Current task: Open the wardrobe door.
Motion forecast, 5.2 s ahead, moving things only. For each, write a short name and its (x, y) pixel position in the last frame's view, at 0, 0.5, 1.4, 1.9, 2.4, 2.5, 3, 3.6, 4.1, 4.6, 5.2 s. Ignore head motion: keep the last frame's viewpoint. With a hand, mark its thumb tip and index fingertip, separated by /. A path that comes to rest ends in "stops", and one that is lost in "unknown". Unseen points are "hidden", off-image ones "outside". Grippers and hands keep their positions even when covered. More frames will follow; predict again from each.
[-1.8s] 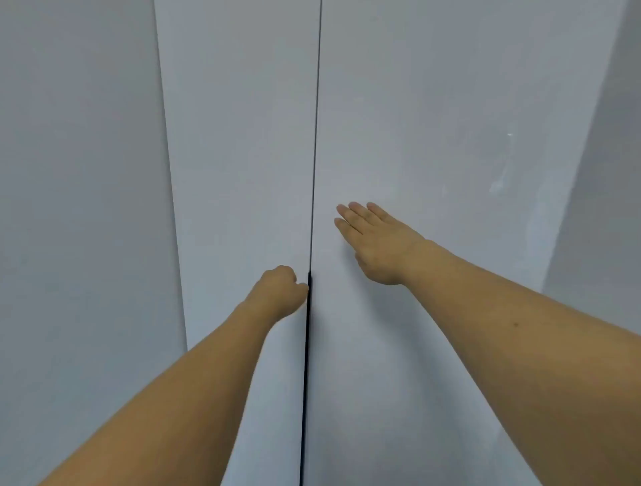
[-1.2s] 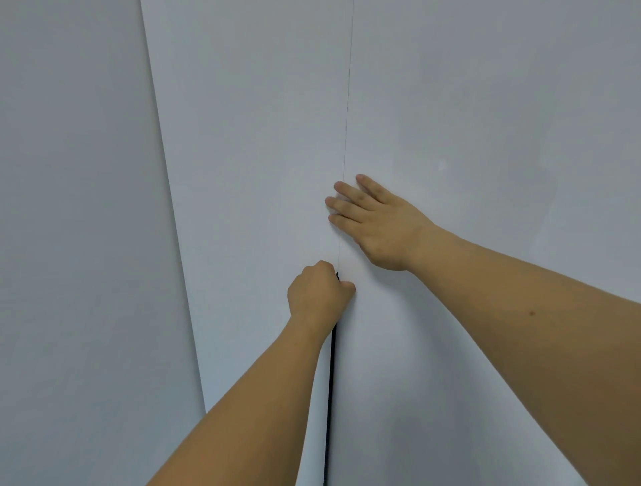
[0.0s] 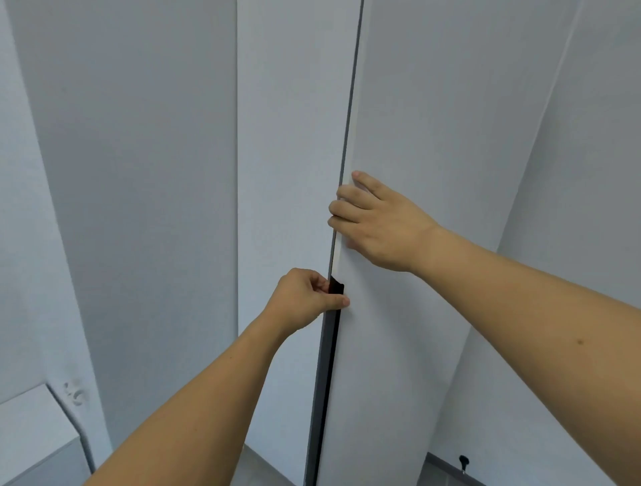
white wardrobe door with black handle: (426, 200) (454, 263) (489, 290) (586, 258) (586, 258) (586, 258) (586, 258) (586, 258) hidden hidden hidden
plain white wardrobe door: (285, 220) (285, 220) (285, 220) (285, 220) (285, 173) (287, 172) (288, 174) (246, 177) (192, 188) (157, 200) (153, 197)
left hand: (349, 301)/(330, 296) (430, 349)/(392, 354) (477, 385)/(436, 368) (306, 250)/(316, 225) (323, 211)/(298, 185) (333, 210)/(304, 183) (337, 215)/(301, 185) (278, 229)/(256, 190) (189, 225)/(181, 231) (125, 213)/(118, 224) (107, 218)/(107, 220)
right hand: (347, 230)/(336, 214) (440, 269)/(421, 242) (479, 253)/(473, 252) (336, 178)/(337, 164) (337, 155)/(349, 154) (335, 151)/(344, 153) (334, 156)/(335, 165) (268, 154)/(261, 165) (179, 151)/(182, 156) (123, 161)/(136, 150) (128, 179)/(137, 159)

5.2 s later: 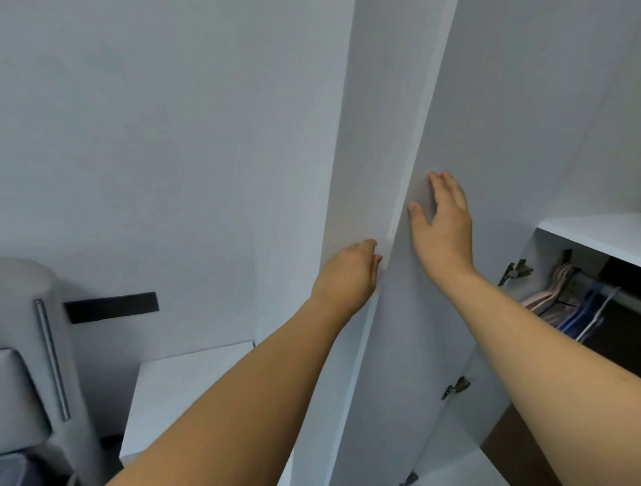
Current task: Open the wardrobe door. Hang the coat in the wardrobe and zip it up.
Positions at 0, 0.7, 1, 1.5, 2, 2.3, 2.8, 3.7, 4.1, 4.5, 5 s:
plain white wardrobe door: (456, 240) outside stops
left hand: (374, 253)/(368, 250) outside unknown
right hand: (417, 202)/(435, 172) outside/(30, 251) unknown

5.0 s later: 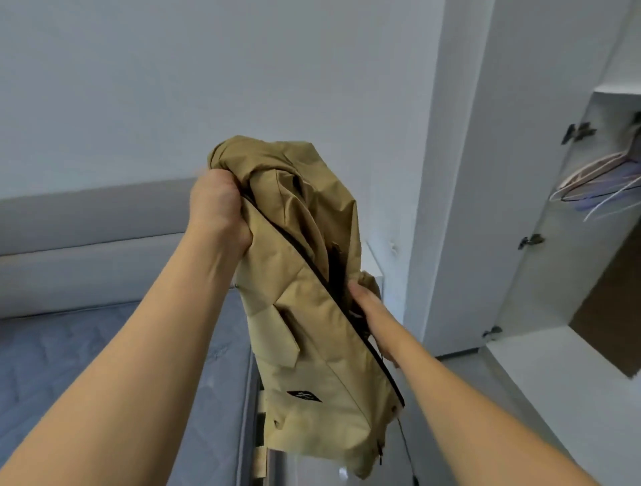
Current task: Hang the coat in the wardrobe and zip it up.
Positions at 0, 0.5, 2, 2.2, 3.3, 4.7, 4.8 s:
khaki and black coat: (306, 306) (364, 282) (576, 254) (600, 265) outside outside outside
white wire hanger: (613, 198) (613, 198) (613, 198) (613, 198) (632, 201) (627, 187) (636, 190)
left hand: (237, 190)/(256, 169) (321, 169)/(333, 158) (618, 151)/(621, 161) (633, 174)/(636, 178) outside/(637, 176) outside outside
right hand: (342, 281)/(340, 283) (441, 242)/(431, 245) outside outside outside outside outside

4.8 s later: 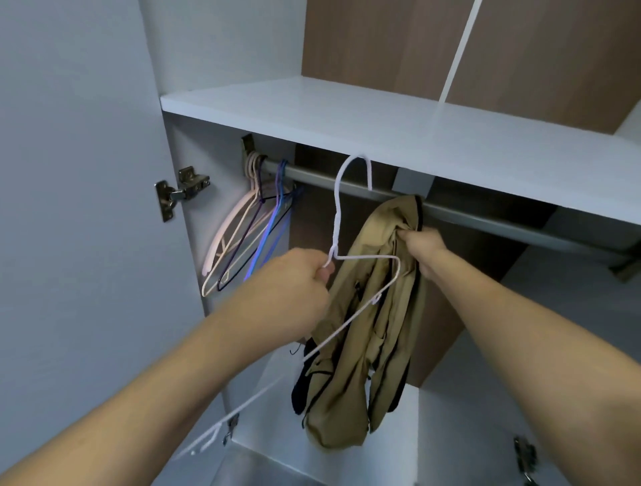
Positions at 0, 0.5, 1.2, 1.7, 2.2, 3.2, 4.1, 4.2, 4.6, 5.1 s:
khaki and black coat: (361, 326) (378, 340) (395, 350) (382, 338) (371, 348) (399, 342) (333, 328) (331, 323) (314, 319) (296, 301)
white wire hanger: (316, 306) (340, 337) (348, 315) (349, 315) (350, 295) (408, 298) (393, 216) (385, 209) (315, 214) (301, 187)
left hand: (323, 264)/(332, 275) (347, 293)/(347, 307) (350, 284)/(352, 296) (360, 282)/(373, 297) (361, 272)/(365, 289) (311, 290)/(319, 294) (363, 248)/(390, 231) (345, 246)/(368, 214) (300, 238)/(296, 240) (290, 217)/(283, 219)
right hand: (396, 230)/(400, 229) (419, 232)/(418, 231) (422, 244)/(416, 242) (422, 234)/(405, 237) (392, 281)/(386, 257) (470, 277)/(462, 279) (404, 262)/(402, 250) (399, 253)/(400, 241) (337, 255)/(340, 238) (322, 234)/(327, 225)

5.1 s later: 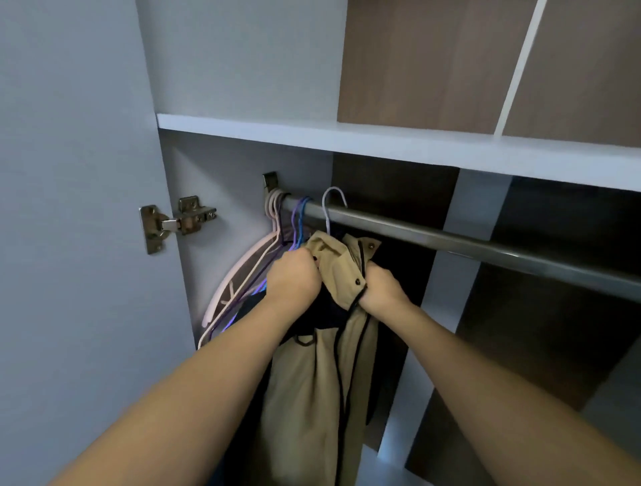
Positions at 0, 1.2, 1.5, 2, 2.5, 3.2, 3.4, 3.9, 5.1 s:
khaki and black coat: (311, 371) (275, 347) (275, 351) (269, 366) (264, 384) (267, 449) (278, 459) (285, 466) (286, 469)
white wire hanger: (327, 228) (335, 288) (335, 288) hidden hidden hidden hidden hidden hidden
left hand: (309, 260)/(303, 263) (309, 394)/(309, 365) (306, 428)/(306, 397) (305, 455)/(303, 455) (312, 461)/(311, 463) outside outside outside outside
right hand: (348, 283)/(356, 273) (321, 359)/(348, 331) (321, 388)/(342, 359) (326, 433)/(329, 434) (334, 450)/(334, 449) outside outside outside outside

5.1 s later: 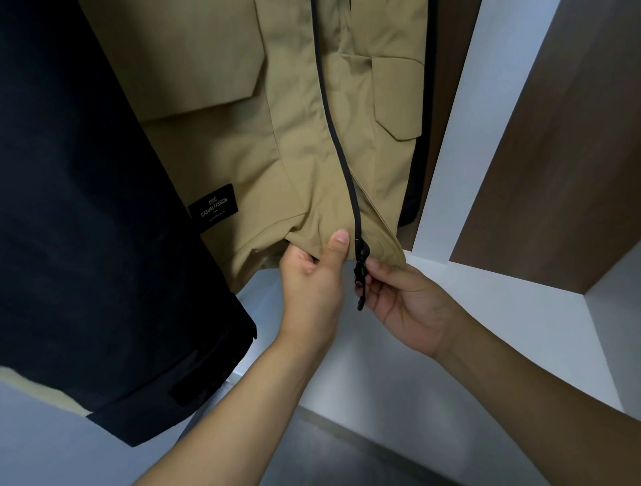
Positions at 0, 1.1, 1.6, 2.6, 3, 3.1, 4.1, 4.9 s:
khaki and black coat: (250, 140) (259, 147) (255, 148) (266, 129) (261, 114) (258, 109) (246, 71) (236, 65)
left hand: (338, 232)/(348, 229) (346, 250)/(344, 274) (356, 265)/(358, 275) (361, 277)/(344, 292) (348, 255)/(343, 279) (348, 243)/(347, 260) (351, 208)/(346, 221) (327, 128)/(323, 118)
right hand: (363, 263)/(357, 254) (370, 255)/(364, 249) (369, 246)/(363, 240) (370, 242)/(376, 242) (361, 247)/(361, 245) (362, 251)/(360, 249) (354, 245)/(357, 257) (369, 242)/(369, 253)

